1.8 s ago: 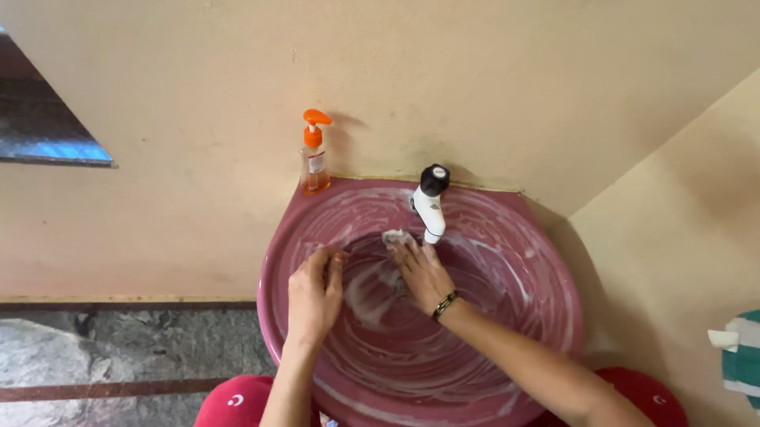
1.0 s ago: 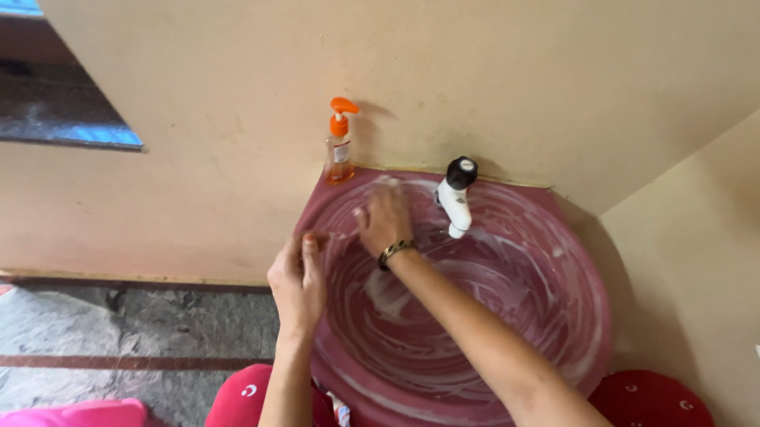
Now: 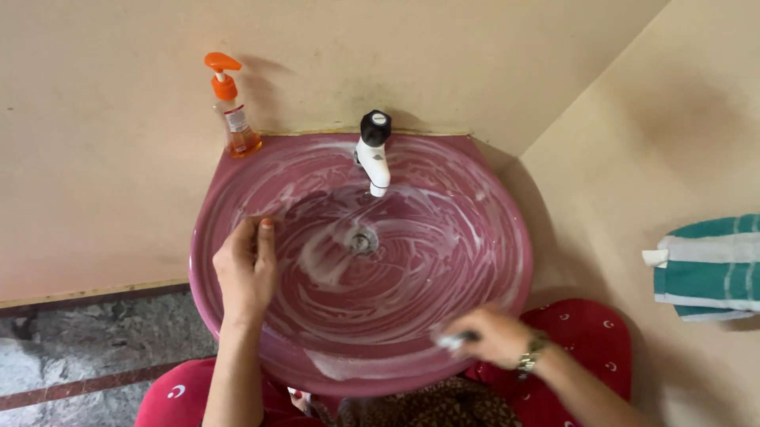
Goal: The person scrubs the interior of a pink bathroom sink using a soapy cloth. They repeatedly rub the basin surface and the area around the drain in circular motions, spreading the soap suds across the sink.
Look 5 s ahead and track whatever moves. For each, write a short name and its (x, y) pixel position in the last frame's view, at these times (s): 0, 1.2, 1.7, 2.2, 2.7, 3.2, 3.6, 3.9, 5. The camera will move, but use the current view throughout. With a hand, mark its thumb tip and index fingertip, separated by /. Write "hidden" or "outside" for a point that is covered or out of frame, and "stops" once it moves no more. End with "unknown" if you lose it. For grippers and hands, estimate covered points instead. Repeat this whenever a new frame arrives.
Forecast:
small soapy green scrubbing cloth: (454, 340) (485, 190) (429, 169) (416, 190) (350, 173) (333, 165) (307, 233) (295, 247) (403, 320)
left hand: (265, 220)/(272, 217) (274, 226)/(276, 226) (274, 226)/(276, 225) (277, 225)/(280, 221) (259, 226)/(263, 225) (239, 224)/(252, 224) (243, 220)/(253, 219) (252, 218)/(258, 218) (266, 219)/(270, 219)
right hand: (454, 355)/(444, 340) (450, 218)/(468, 192) (418, 202)/(417, 180) (381, 239)/(394, 192) (314, 193)/(339, 168) (318, 186)/(317, 165) (311, 265)/(301, 252) (347, 294)/(342, 290) (417, 330)/(409, 315)

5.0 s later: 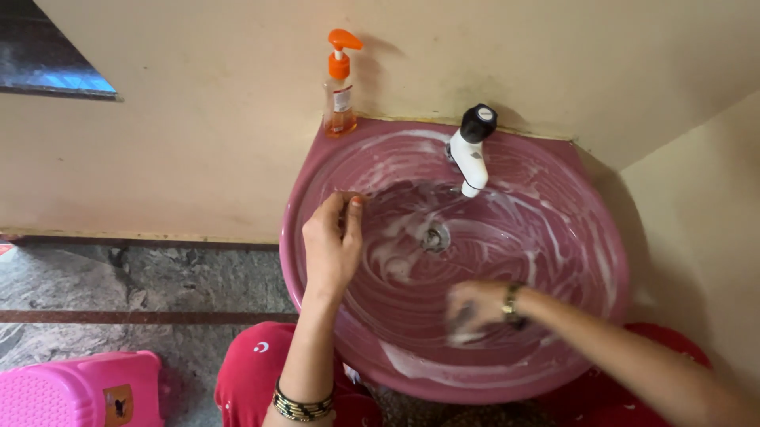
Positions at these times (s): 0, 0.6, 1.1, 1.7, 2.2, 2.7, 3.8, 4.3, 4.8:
small soapy green scrubbing cloth: (461, 323) (444, 302) (446, 233) (359, 280) (388, 307) (468, 325) (538, 173) (498, 182) (526, 178)
left hand: (355, 199)/(357, 199) (352, 200)/(354, 201) (347, 202)/(348, 200) (348, 200)/(352, 200) (355, 195)/(360, 199) (405, 276)/(402, 265) (403, 289)/(399, 281) (411, 292)/(409, 288) (487, 214)/(488, 177)
right hand: (463, 334)/(456, 318) (435, 314)/(433, 289) (447, 257)/(455, 250) (347, 295)/(351, 269) (360, 328)/(375, 298) (424, 344)/(421, 318) (485, 211)/(518, 171) (483, 213)/(478, 190) (531, 220)/(535, 193)

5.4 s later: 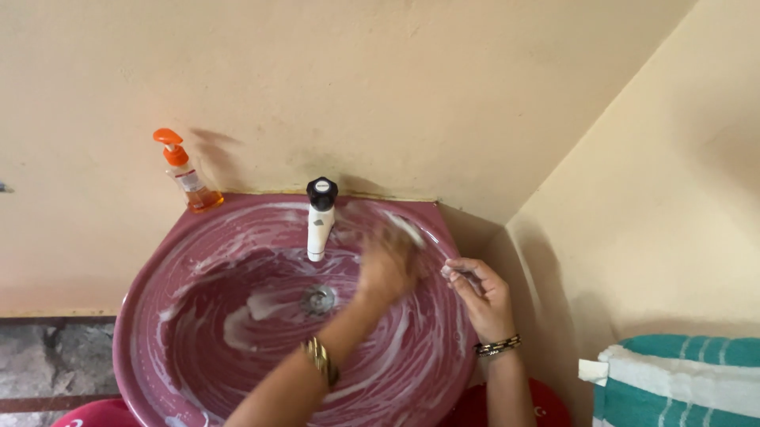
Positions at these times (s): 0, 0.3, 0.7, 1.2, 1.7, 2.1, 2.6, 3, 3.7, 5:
small soapy green scrubbing cloth: (401, 230) (385, 218) (406, 214) (457, 340) (382, 414) (420, 371) (288, 400) (377, 394) (421, 322) (271, 284)
left hand: (419, 267)/(410, 239) (419, 260)/(398, 222) (435, 261)/(411, 220) (468, 397)/(456, 344) outside (421, 375)/(409, 365) (300, 398)/(300, 391) (384, 418)/(391, 392) (405, 345)/(402, 331) (316, 302)/(298, 288)
right hand: (455, 275)/(451, 264) (461, 272)/(457, 262) (466, 269)/(463, 259) (469, 260)/(467, 252) (475, 260)/(472, 252) (469, 256)/(467, 249) (465, 254)/(464, 248) (459, 253)/(458, 247) (452, 254)/(450, 249) (452, 264)/(449, 255)

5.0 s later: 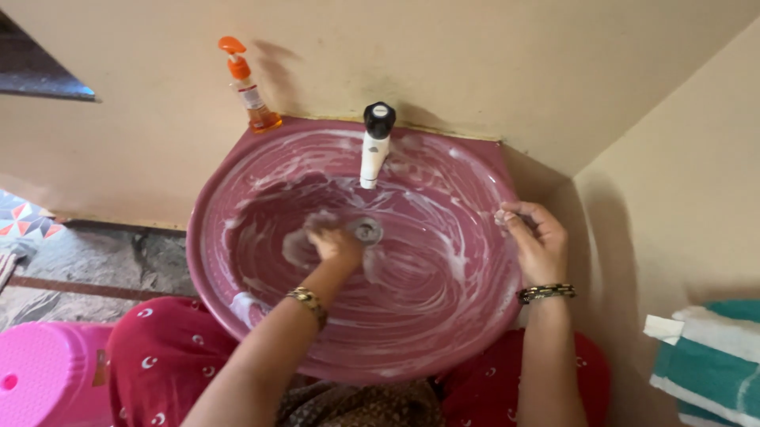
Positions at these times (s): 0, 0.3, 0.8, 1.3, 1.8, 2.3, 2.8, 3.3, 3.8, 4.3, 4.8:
small soapy green scrubbing cloth: (321, 224) (374, 248) (342, 225) (338, 226) (361, 224) (329, 222) (353, 295) (314, 297) (273, 277) (321, 167) (359, 138)
left hand: (362, 246)/(345, 231) (411, 276)/(406, 252) (419, 275)/(391, 234) (403, 273)/(385, 240) (405, 258)/(386, 226) (362, 278)/(351, 239) (358, 304)/(353, 282) (312, 246)/(312, 224) (272, 205)/(276, 189) (269, 202)/(272, 189) (274, 202)/(277, 194)
right hand: (508, 215)/(505, 206) (509, 217)/(504, 208) (500, 214)/(496, 205) (498, 216)/(494, 208) (498, 217)/(494, 209) (498, 215)/(494, 206) (444, 230)/(436, 219) (325, 298)/(320, 287) (286, 294)/(276, 276) (323, 186)/(328, 167) (326, 158)/(345, 139)

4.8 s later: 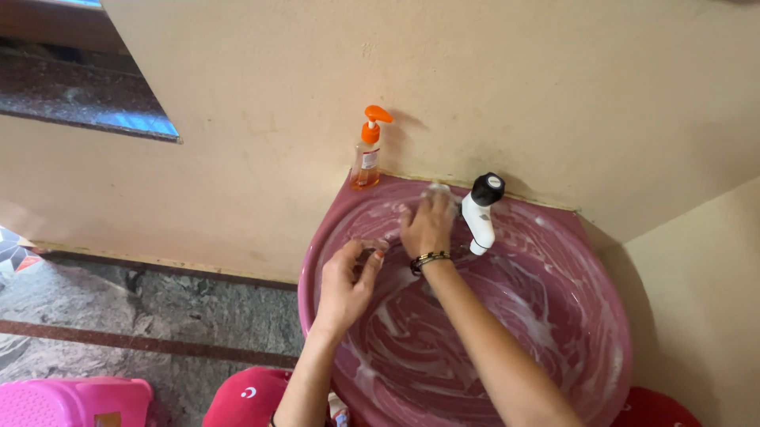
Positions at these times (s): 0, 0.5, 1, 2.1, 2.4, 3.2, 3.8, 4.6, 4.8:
small soapy green scrubbing cloth: (438, 193) (331, 230) (315, 260) (384, 375) (400, 370) (432, 393) (435, 396) (352, 235) (385, 220)
left hand: (378, 255)/(379, 247) (396, 266)/(399, 253) (375, 253)/(371, 246) (297, 231)/(313, 227) (318, 235)/(331, 230) (381, 254)/(382, 253) (368, 238)/(366, 245) (329, 235)/(342, 238) (337, 238)/(346, 239)
right hand: (402, 208)/(422, 192) (376, 242)/(361, 236) (333, 283)/(323, 255) (406, 380)/(384, 395) (407, 382)/(398, 374) (432, 426)/(426, 401) outside/(435, 396) (348, 272)/(342, 249) (349, 270)/(339, 247)

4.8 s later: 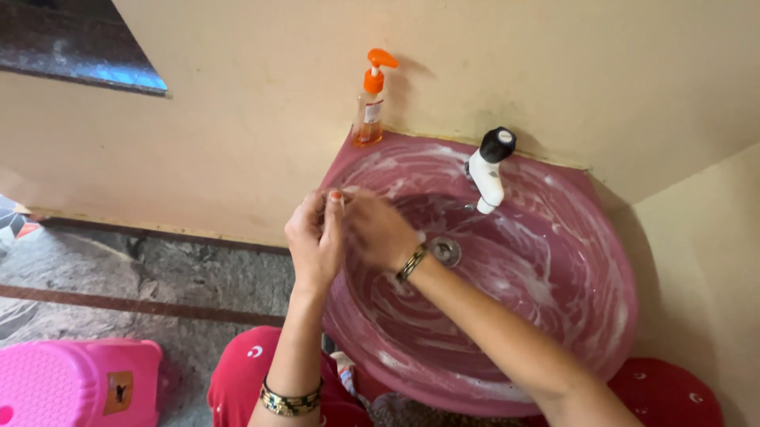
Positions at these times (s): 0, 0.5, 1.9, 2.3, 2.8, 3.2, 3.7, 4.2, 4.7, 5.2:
small soapy green scrubbing cloth: (383, 180) (444, 156) (413, 178) (406, 168) (530, 202) (502, 176) (536, 190) (483, 293) (449, 344) (454, 331)
left hand: (334, 194)/(343, 196) (371, 212)/(376, 209) (383, 213)/(384, 211) (383, 209)/(383, 209) (379, 210)/(382, 209) (389, 212)/(391, 212) (391, 216)/(392, 214) stops
right hand: (347, 231)/(337, 208) (411, 166)/(439, 158) (390, 204)/(394, 181) (383, 199)/(391, 168) (482, 217)/(521, 191) (489, 188)/(489, 167) (508, 215)/(534, 197) (533, 320)/(528, 312) (458, 352)/(444, 345) (467, 344)/(449, 327)

